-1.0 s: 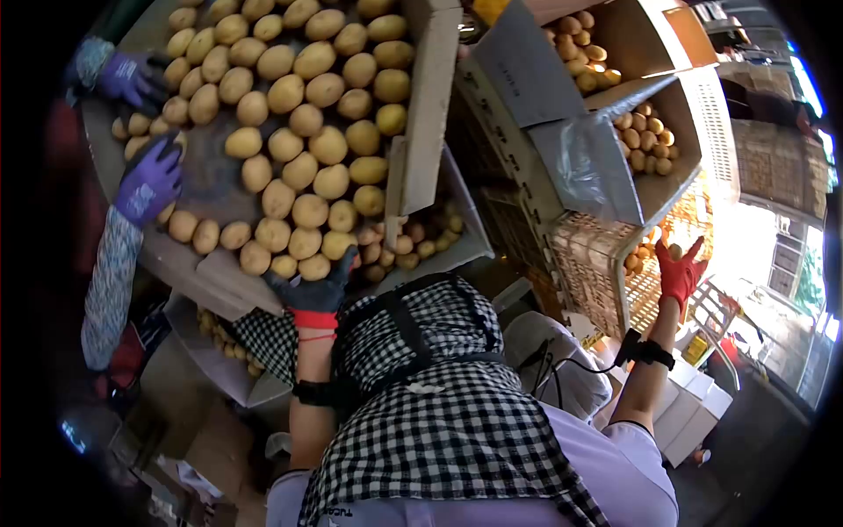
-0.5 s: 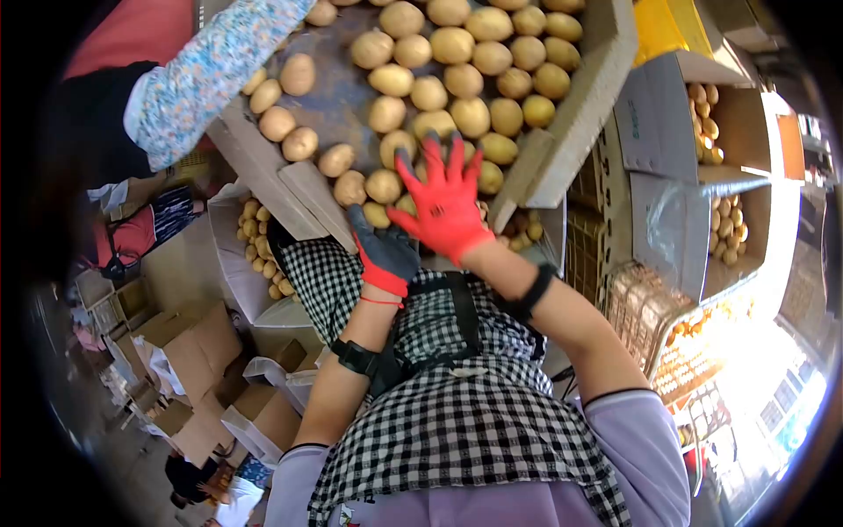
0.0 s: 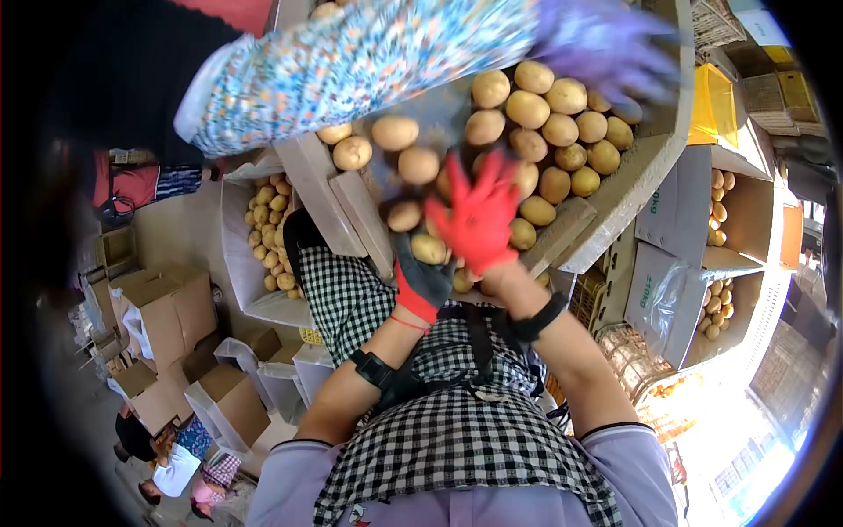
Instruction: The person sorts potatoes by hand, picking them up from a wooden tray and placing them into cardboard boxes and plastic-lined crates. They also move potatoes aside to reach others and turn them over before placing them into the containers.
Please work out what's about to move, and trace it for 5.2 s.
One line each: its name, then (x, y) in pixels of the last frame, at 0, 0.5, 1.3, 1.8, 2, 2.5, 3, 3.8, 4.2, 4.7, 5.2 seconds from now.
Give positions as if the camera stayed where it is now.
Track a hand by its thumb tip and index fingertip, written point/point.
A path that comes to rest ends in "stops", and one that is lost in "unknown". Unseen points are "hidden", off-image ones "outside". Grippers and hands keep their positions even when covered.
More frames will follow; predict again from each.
oval yellow potato: hidden hidden hidden hidden hidden (394, 212) (394, 212) (394, 212) (422, 233) hidden hidden
left hand: (402, 235)/(428, 230) (400, 232)/(446, 217) (400, 234)/(441, 219) (464, 267)/(439, 210) (407, 234)/(461, 220) (416, 237)/(441, 222) (400, 229)/(417, 219) (395, 219)/(440, 209) (404, 224)/(439, 215) (413, 195)/(426, 188) (444, 205)/(458, 194)
right hand: (430, 200)/(455, 152) (433, 190)/(456, 136) (427, 74)/(472, 32) (406, 117)/(393, 87) (460, 229)/(473, 175) (604, 221)/(642, 191) (442, 222)/(472, 173) (439, 199)/(447, 158) (446, 198)/(458, 157) (475, 300)/(473, 290) (535, 293)/(541, 285)

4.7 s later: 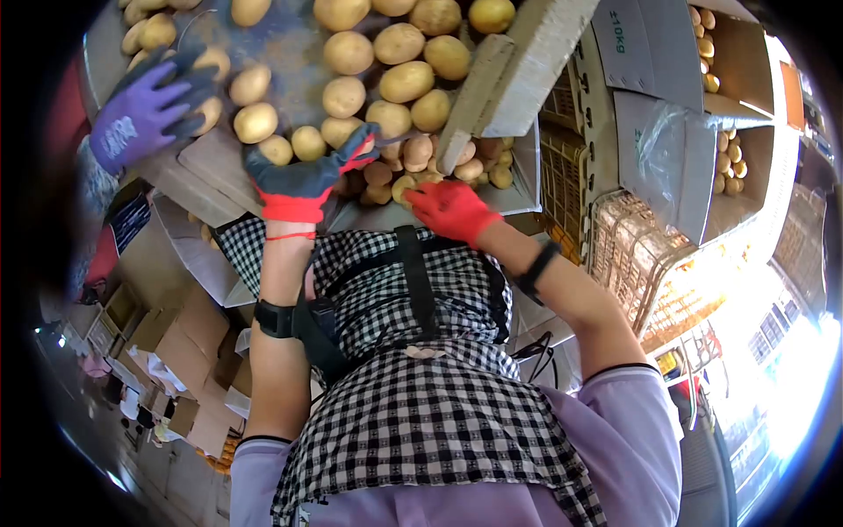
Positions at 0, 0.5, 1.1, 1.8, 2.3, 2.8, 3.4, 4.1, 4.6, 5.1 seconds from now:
oval tan potato: hidden hidden hidden (188, 124) (201, 87) (769, 213) hidden hidden hidden hidden
oval yellow potato: hidden hidden hidden hidden hidden (282, 156) (292, 175) hidden hidden hidden
left hand: (267, 127)/(292, 107) (282, 124)/(314, 97) (262, 141)/(306, 103) (265, 180)/(297, 148) (276, 184)/(311, 127) (254, 168)/(315, 119) (278, 181)/(300, 156) (380, 159)/(342, 129) (370, 159)/(324, 116) (295, 165)/(316, 145)
right hand: (417, 211)/(410, 199) (493, 179)/(500, 167) (397, 128)/(395, 75) (289, 123)/(294, 48) (201, 103)/(200, 80) (749, 176)/(776, 166) (317, 96)/(357, 19) (354, 27)/(394, 1) (752, 114)/(743, 75) (311, 121)/(325, 60)

